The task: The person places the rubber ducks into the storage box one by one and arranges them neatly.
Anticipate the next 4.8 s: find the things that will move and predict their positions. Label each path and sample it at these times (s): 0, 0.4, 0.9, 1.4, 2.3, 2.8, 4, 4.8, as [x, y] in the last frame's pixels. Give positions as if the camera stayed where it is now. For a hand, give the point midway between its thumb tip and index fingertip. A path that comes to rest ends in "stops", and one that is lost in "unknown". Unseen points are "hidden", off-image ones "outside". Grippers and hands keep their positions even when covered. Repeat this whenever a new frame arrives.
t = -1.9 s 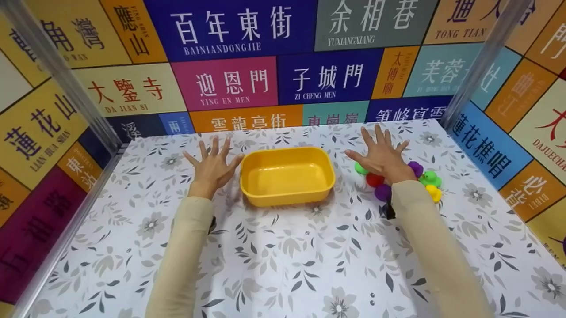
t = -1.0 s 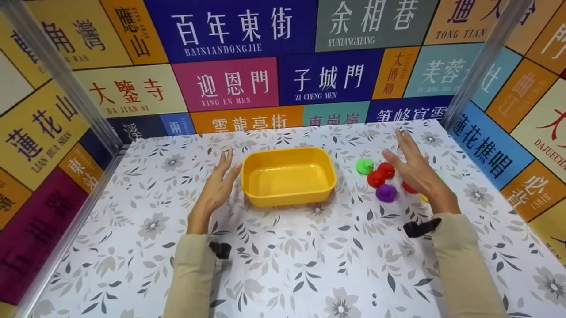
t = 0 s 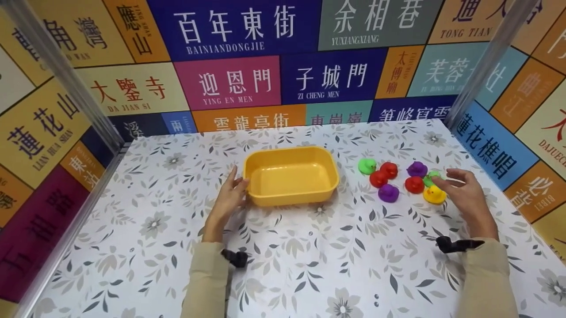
yellow rubber duck: [434, 194] [434, 194] [433, 195] [432, 191] [415, 168] [393, 160] [324, 143] [290, 152]
right hand: [447, 168] [442, 183] [436, 186] [435, 183] [420, 158] [397, 150] [328, 137] [295, 147]

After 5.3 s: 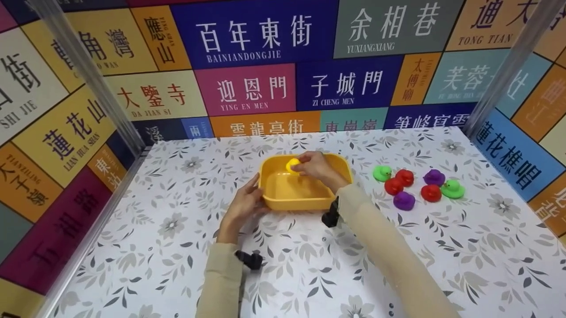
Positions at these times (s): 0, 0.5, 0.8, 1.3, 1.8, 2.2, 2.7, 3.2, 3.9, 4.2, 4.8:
yellow rubber duck: [293, 165] [282, 170] [278, 174] stops
right hand: [299, 161] [288, 165] [283, 169] [281, 172] [287, 166] [300, 160] [339, 156] [386, 147] [429, 160] [435, 167] [436, 178]

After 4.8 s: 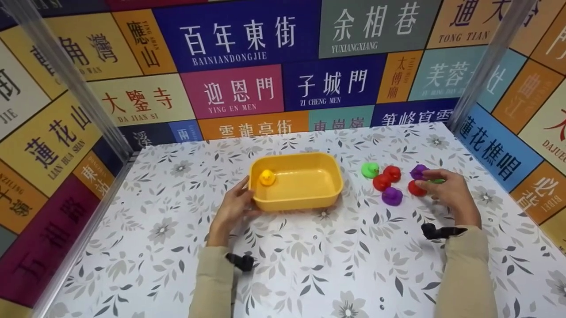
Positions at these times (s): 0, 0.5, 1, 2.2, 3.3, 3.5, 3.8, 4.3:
red rubber duck: [417, 188] [416, 188] [411, 179] [376, 160] [320, 157] [310, 160] [303, 167] [292, 169]
right hand: [422, 173] [418, 178] [413, 169] [379, 154] [324, 152] [314, 156] [305, 163] [295, 165]

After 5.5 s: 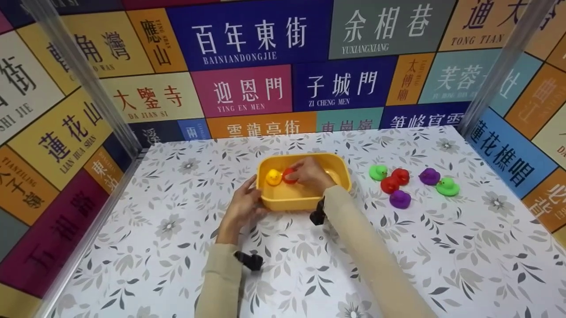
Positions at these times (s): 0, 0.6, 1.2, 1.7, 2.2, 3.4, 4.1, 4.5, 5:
green rubber duck: [378, 172] [378, 172] [378, 172] [378, 172] [378, 172] [378, 172] [379, 172] [381, 165] [376, 160]
right hand: [292, 171] [314, 159] [349, 149] [379, 146] [398, 147] [386, 159] [385, 163] [387, 155] [378, 151]

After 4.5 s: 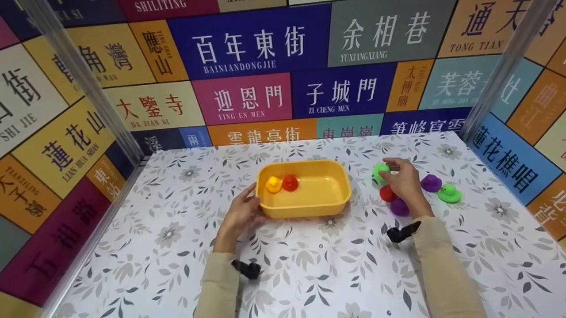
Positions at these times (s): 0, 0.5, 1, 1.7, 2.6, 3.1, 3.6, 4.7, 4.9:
green rubber duck: [380, 172] [374, 168] [362, 163] [326, 157] [308, 175] [303, 182] stops
right hand: [387, 161] [378, 158] [367, 154] [332, 150] [310, 171] [310, 177] [311, 176] [372, 149] [392, 146]

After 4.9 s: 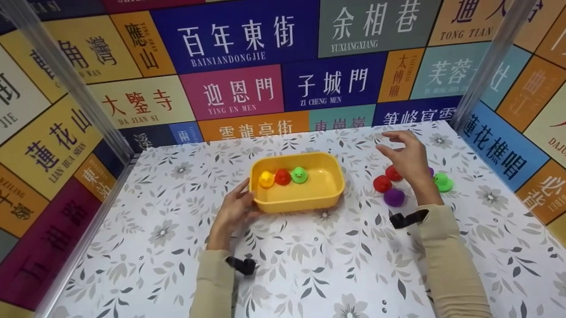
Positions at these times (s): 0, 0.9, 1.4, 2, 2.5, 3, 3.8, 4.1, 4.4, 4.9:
purple rubber duck: [431, 172] [431, 172] [431, 172] [422, 172] [425, 167] [409, 149] [366, 146] [346, 147] [333, 150] [320, 159]
right hand: [385, 136] [429, 148] [428, 159] [428, 162] [426, 160] [416, 142] [372, 137] [354, 140] [342, 144] [326, 154]

